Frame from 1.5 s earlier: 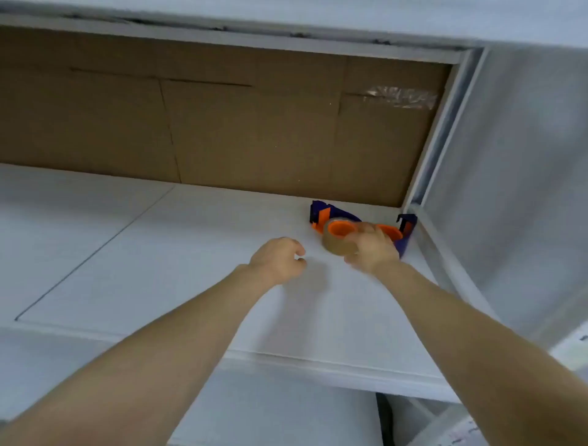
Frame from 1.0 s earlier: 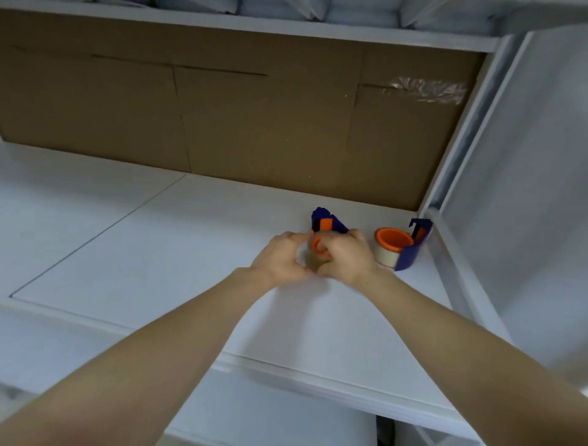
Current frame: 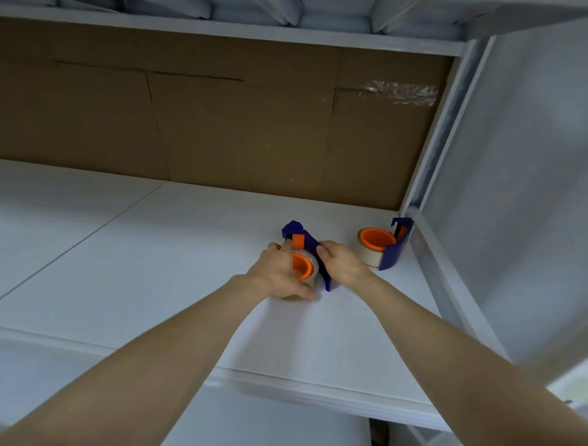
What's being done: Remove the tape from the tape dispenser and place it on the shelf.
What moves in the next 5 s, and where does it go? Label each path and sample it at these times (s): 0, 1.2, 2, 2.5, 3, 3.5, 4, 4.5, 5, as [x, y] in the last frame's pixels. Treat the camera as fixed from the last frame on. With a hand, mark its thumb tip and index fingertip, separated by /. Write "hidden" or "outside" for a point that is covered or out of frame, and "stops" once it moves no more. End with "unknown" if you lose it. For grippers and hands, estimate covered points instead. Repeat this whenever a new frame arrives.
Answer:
brown tape roll: [303, 269] [153, 218] outside outside outside outside outside stops
left hand: [316, 297]/[297, 250] [136, 254]/[89, 191] outside outside outside outside outside outside outside
right hand: [318, 244]/[313, 250] [138, 206]/[145, 200] outside outside outside outside outside outside outside

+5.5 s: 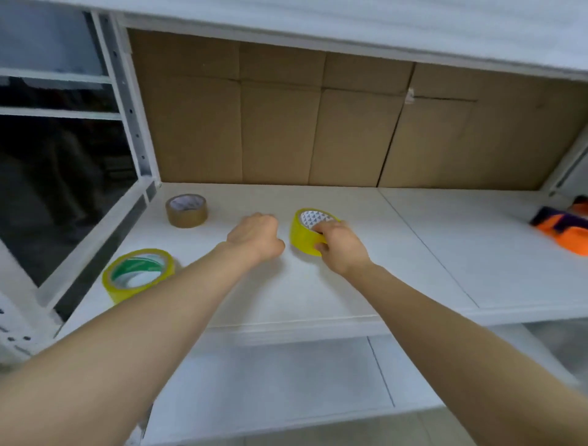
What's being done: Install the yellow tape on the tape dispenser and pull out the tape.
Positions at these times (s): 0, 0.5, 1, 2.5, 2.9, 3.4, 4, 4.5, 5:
blue and orange tape dispenser: [562, 228] [562, 228] [562, 228] [562, 228] [562, 223] [549, 214] outside outside outside
yellow tape roll with dotted core: [312, 231] [536, 258] outside [579, 242] outside [571, 231] outside outside outside
left hand: [276, 240]/[272, 221] [503, 260]/[489, 247] [578, 247]/[566, 242] outside/[582, 247] [579, 236]/[587, 245] outside outside outside outside
right hand: [319, 242]/[314, 225] [559, 275]/[545, 252] outside outside outside outside outside outside outside

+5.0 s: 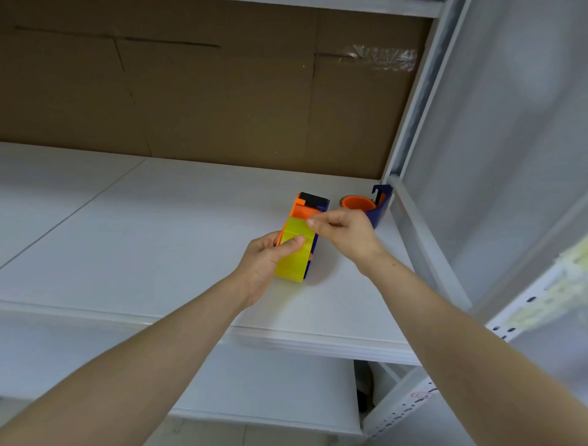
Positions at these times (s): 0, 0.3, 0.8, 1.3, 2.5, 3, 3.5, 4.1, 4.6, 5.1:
blue and orange tape dispenser: [306, 216] [304, 215] [309, 220] [297, 214] [316, 226] [316, 229] [318, 228] [312, 224] [313, 226] [318, 229]
yellow tape roll with dotted core: [295, 250] [297, 252] [297, 255] [293, 248] [295, 251] [304, 258] [306, 256] [298, 250] stops
left hand: [304, 238]/[309, 237] [312, 244]/[310, 243] [312, 249]/[307, 253] [308, 253]/[302, 252] [313, 242]/[299, 254] [320, 255]/[310, 259] [328, 261]/[311, 260] [314, 265]/[306, 258] [311, 263]/[305, 257] [317, 259]/[301, 257]
right hand: [307, 220]/[307, 217] [308, 216]/[308, 218] [316, 211]/[317, 210] [313, 202]/[311, 206] [326, 201]/[332, 198] [337, 225]/[342, 223] [340, 218]/[341, 221] [326, 206]/[327, 206] [328, 221]/[325, 212] [333, 232]/[334, 224]

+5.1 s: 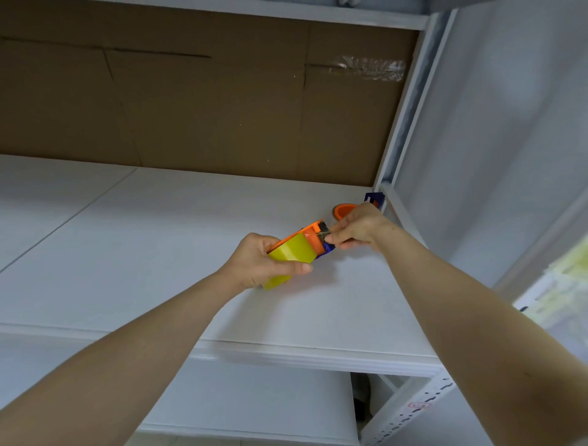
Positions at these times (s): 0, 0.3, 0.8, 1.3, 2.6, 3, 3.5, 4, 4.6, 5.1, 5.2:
blue and orange tape dispenser: [311, 239] [308, 237] [306, 236] [296, 231] [286, 232] [282, 232] [282, 233] [284, 239] stops
yellow tape roll with dotted core: [288, 258] [283, 257] [282, 258] [282, 257] [263, 258] [259, 257] [258, 259] [258, 265] stops
left hand: [310, 270]/[295, 268] [299, 266]/[291, 261] [298, 265]/[289, 260] [300, 276]/[290, 264] [270, 243]/[269, 253] [266, 237]/[266, 252] [265, 240]/[262, 256] [257, 243]/[257, 258] [256, 244]/[253, 262] [259, 243]/[258, 260] [258, 241]/[256, 259]
right hand: [326, 242]/[327, 233] [325, 239]/[325, 234] [321, 223]/[325, 226] [313, 214]/[314, 216] [307, 199]/[310, 205] [305, 200]/[307, 207] [298, 211]/[303, 212] [296, 232]/[296, 233] [286, 207]/[290, 215] [296, 220]/[288, 221] [299, 224]/[290, 223]

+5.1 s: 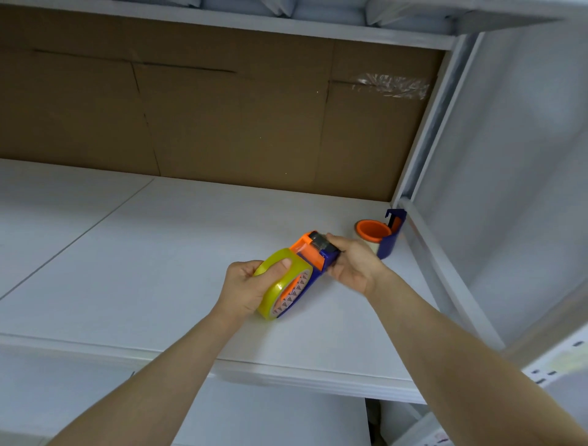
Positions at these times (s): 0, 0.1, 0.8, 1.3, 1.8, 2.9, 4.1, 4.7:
blue and orange tape dispenser: [312, 256] [310, 255] [310, 254] [269, 216] [101, 212] outside outside outside
yellow tape roll with dotted core: [283, 283] [282, 283] [284, 280] [258, 247] [87, 244] outside outside outside
left hand: [287, 260]/[285, 278] [286, 258]/[284, 277] [276, 236]/[282, 263] [215, 226]/[237, 251] outside outside outside outside
right hand: [322, 236]/[313, 237] [324, 240]/[315, 239] [322, 227]/[310, 244] [268, 247]/[274, 238] [88, 250]/[100, 240] outside outside outside

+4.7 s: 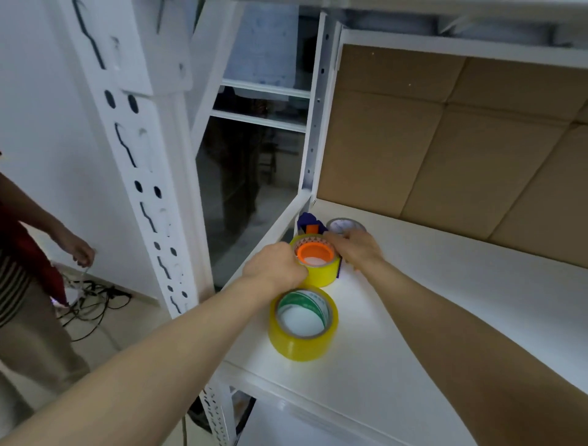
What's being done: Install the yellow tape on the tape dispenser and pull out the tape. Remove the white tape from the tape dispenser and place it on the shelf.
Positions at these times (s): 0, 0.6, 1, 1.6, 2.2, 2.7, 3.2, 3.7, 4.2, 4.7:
yellow tape roll with dotted core: [315, 260] [303, 254] [303, 254] hidden hidden hidden hidden hidden hidden hidden
left hand: [299, 268]/[294, 276] [373, 265]/[370, 264] [543, 337]/[536, 328] outside outside outside outside outside outside outside
right hand: [322, 230]/[336, 237] [399, 274]/[408, 267] outside outside outside outside outside outside outside outside

